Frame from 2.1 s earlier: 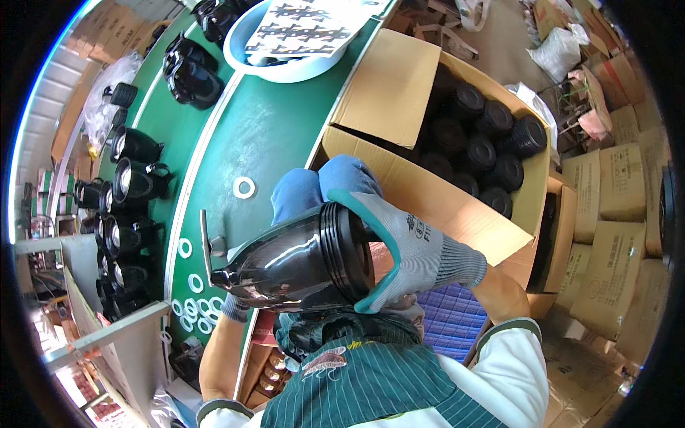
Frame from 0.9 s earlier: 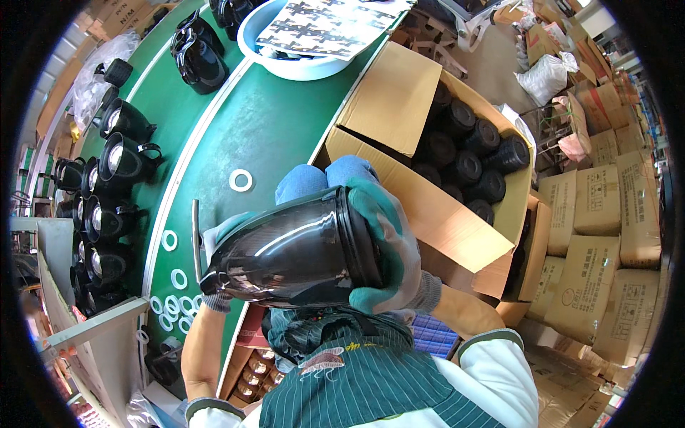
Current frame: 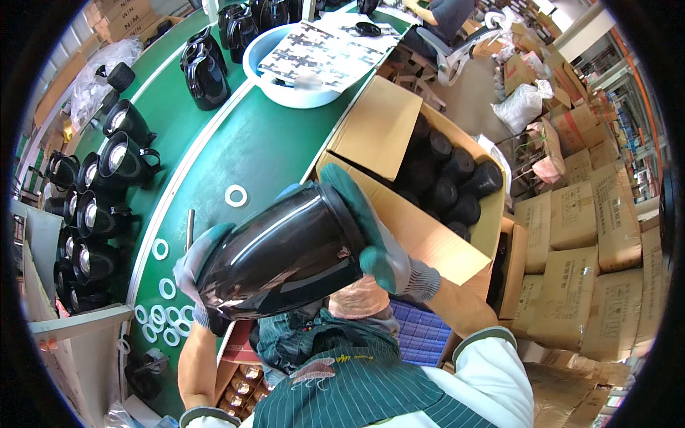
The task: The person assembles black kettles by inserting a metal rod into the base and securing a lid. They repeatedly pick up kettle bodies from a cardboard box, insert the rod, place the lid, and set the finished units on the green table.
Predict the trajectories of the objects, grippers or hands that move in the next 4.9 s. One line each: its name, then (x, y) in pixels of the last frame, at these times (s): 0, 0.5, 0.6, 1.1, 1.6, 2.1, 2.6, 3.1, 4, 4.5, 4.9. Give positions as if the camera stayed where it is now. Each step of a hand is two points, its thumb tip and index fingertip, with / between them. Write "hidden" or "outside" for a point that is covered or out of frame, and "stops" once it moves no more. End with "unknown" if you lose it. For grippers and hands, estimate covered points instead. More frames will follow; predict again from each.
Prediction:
glossy black kettle: (278, 255) (260, 273) (264, 258) (280, 252) (270, 259) (270, 259) (299, 251) (322, 283) (323, 296) stops
round black base cap: (345, 219) (302, 278) (334, 256) (361, 243) (344, 244) (344, 237) (376, 228) (324, 264) (333, 285) (323, 292) (322, 282)
metal T-handle wrench: (190, 232) (190, 232) (190, 232) (190, 232) (190, 232) (190, 232) (190, 232) (189, 243) (334, 278) (331, 279) (343, 269)
left hand: (225, 252)/(220, 234) (239, 244)/(228, 219) (249, 249)/(237, 218) (234, 244)/(219, 220) (222, 260)/(225, 242) (218, 248)/(219, 234) (245, 248)/(241, 221) (198, 256)/(178, 250) (312, 279)/(319, 262) (360, 229)/(349, 229) (409, 226)/(394, 248)
right hand: (367, 262)/(338, 173) (307, 364)/(260, 309) (323, 314)/(303, 204) (344, 302)/(347, 206) (357, 313)/(345, 204) (355, 299)/(339, 198) (366, 246)/(361, 203) (328, 291)/(310, 234) (371, 265)/(354, 258) (356, 370)/(352, 353) (308, 356)/(303, 337)

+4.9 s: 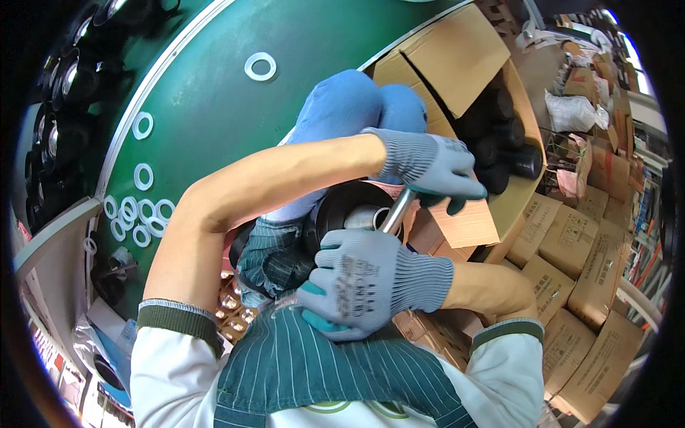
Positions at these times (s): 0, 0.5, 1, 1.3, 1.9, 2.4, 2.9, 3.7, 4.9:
glossy black kettle: (348, 223) (351, 232) (388, 132) (341, 85) outside outside stops
metal T-handle wrench: (392, 216) (200, 83) (180, 114) (177, 122) stops
glossy black kettle: outside outside outside outside outside outside hidden (406, 181) (277, 136)
left hand: (480, 194)/(446, 204) (185, 102)/(194, 102) (197, 139)/(163, 111) (336, 167)/(327, 83) outside unknown
right hand: (318, 319)/(315, 290) (346, 274)/(358, 206) (507, 133)/(471, 98) (423, 64)/(365, 49) (405, 49)/(350, 44) (414, 57)/(360, 52) (400, 42)/(351, 34) (430, 266)/(460, 230) (469, 117)/(498, 118)

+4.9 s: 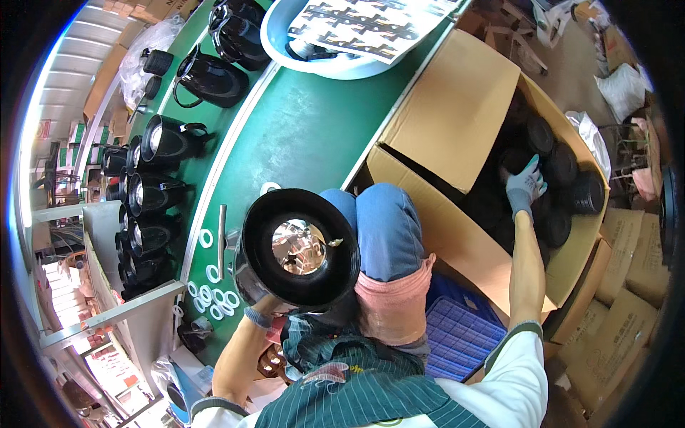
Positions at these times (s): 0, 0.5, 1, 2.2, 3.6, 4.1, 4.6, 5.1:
metal T-handle wrench: (225, 242) (225, 242) (225, 242) (225, 242) (251, 241) (355, 285) (319, 339) (322, 339)
glossy black kettle: (296, 249) (302, 289) (294, 307) (280, 308) (326, 327) (328, 341) stops
round black base cap: (516, 166) (372, 316) (367, 310) (353, 314) (320, 324) (352, 303) (313, 355) (317, 337)
left hand: (291, 256)/(298, 237) (284, 271)/(298, 248) (262, 298)/(256, 275) (240, 298)/(234, 278) (255, 264)/(249, 236) (349, 326)/(326, 286) (299, 337)/(325, 315) (378, 317)/(380, 300)
right hand: (505, 169)/(538, 155) (375, 355)/(392, 262) (366, 332)/(372, 278) (341, 314)/(344, 256) (335, 342)/(307, 269) (358, 255)/(343, 233) (367, 374)/(346, 359) (312, 403)/(327, 390)

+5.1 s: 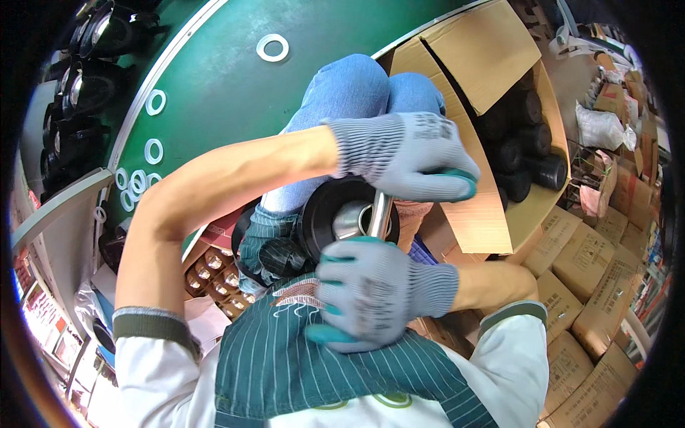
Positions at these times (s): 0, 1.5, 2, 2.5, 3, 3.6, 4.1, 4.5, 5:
metal T-handle wrench: (375, 218) (171, 114) stops
glossy black kettle: (342, 227) outside outside outside stops
glossy black kettle: (118, 30) (118, 30) (118, 30) hidden outside (289, 176) (271, 162) (298, 161) (300, 192)
round black base cap: hidden hidden hidden hidden hidden hidden (512, 158) (500, 145) (420, 229)
left hand: (459, 189)/(440, 176) outside outside outside (152, 72)/(133, 15) (240, 132)/(252, 120) (253, 148)/(269, 141) (261, 148)/(281, 144) (255, 152)/(278, 148)
right hand: (327, 327)/(348, 304) outside/(346, 12) outside outside (281, 72)/(274, 7) (379, 289)/(406, 229) (497, 148)/(530, 159) (482, 182)/(520, 118) (391, 290)/(456, 165)

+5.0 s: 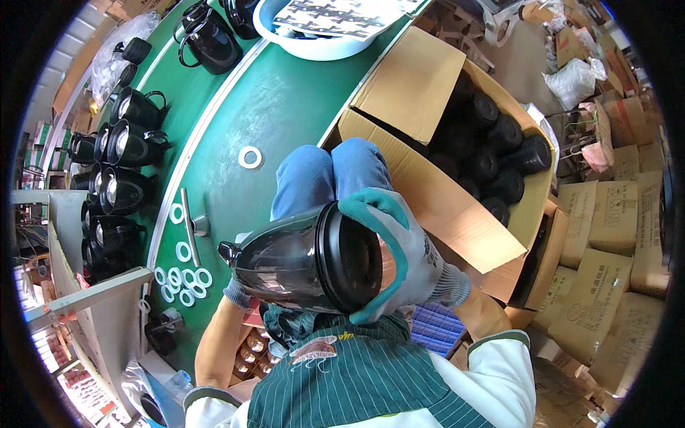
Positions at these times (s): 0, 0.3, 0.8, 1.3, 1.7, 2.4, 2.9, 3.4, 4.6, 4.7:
glossy black kettle: (289, 262) (274, 270) (268, 255) (277, 283) (267, 293) (278, 282) (264, 238) (262, 230) (344, 244) (345, 247)
round black base cap: (352, 258) (338, 270) (323, 237) (305, 304) (287, 318) (287, 325) (342, 216) (324, 210) (353, 192) (348, 205)
left hand: (258, 242)/(275, 235) (244, 256)/(255, 242) (238, 246)/(232, 226) (274, 261)/(287, 246) (277, 254)/(294, 238) (268, 247)/(280, 227) (218, 238)/(211, 213) (224, 230)/(223, 210) (291, 273)/(280, 243) (281, 267)/(268, 236)
right hand: (358, 315)/(351, 202) (346, 334)/(326, 206) (315, 275)/(320, 187) (300, 380)/(262, 329) (301, 388)/(252, 348) (285, 367)/(251, 280) (330, 237)/(329, 176) (317, 234)/(316, 156) (364, 209)/(338, 162) (359, 229)/(334, 174)

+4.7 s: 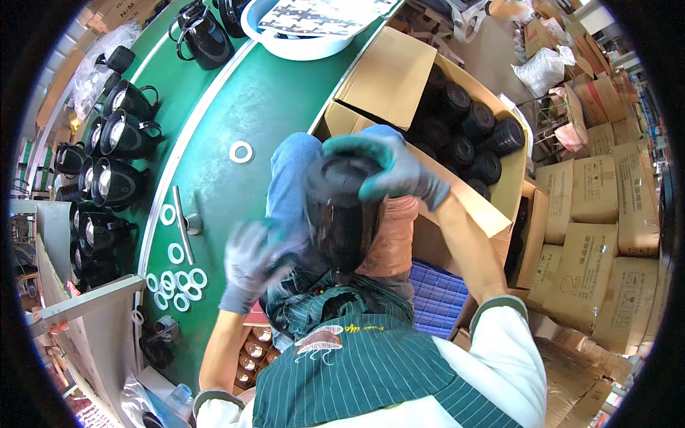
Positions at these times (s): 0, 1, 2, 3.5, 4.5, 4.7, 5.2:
metal T-handle wrench: (186, 225) (318, 190) (323, 209) (188, 230) (188, 230) hidden hidden
glossy black kettle: (345, 219) (331, 245) (331, 245) (176, 76) (179, 73) stops
round black base cap: (347, 175) (332, 221) (318, 229) hidden hidden hidden hidden
glossy black kettle: (130, 101) (130, 101) (130, 101) (130, 101) (130, 101) (205, 148) (234, 226)
left hand: (280, 252)/(266, 220) (329, 231)/(301, 187) (279, 179)/(293, 163) (176, 75)/(161, 65) (100, 145)/(97, 120) (169, 207)/(170, 177) (205, 229)/(222, 214)
right hand: (360, 194)/(332, 148) (314, 164)/(305, 153) (348, 268)/(358, 198) (314, 139)/(292, 137) (192, 152)/(163, 89) (233, 194)/(218, 158) (316, 278)/(321, 246)

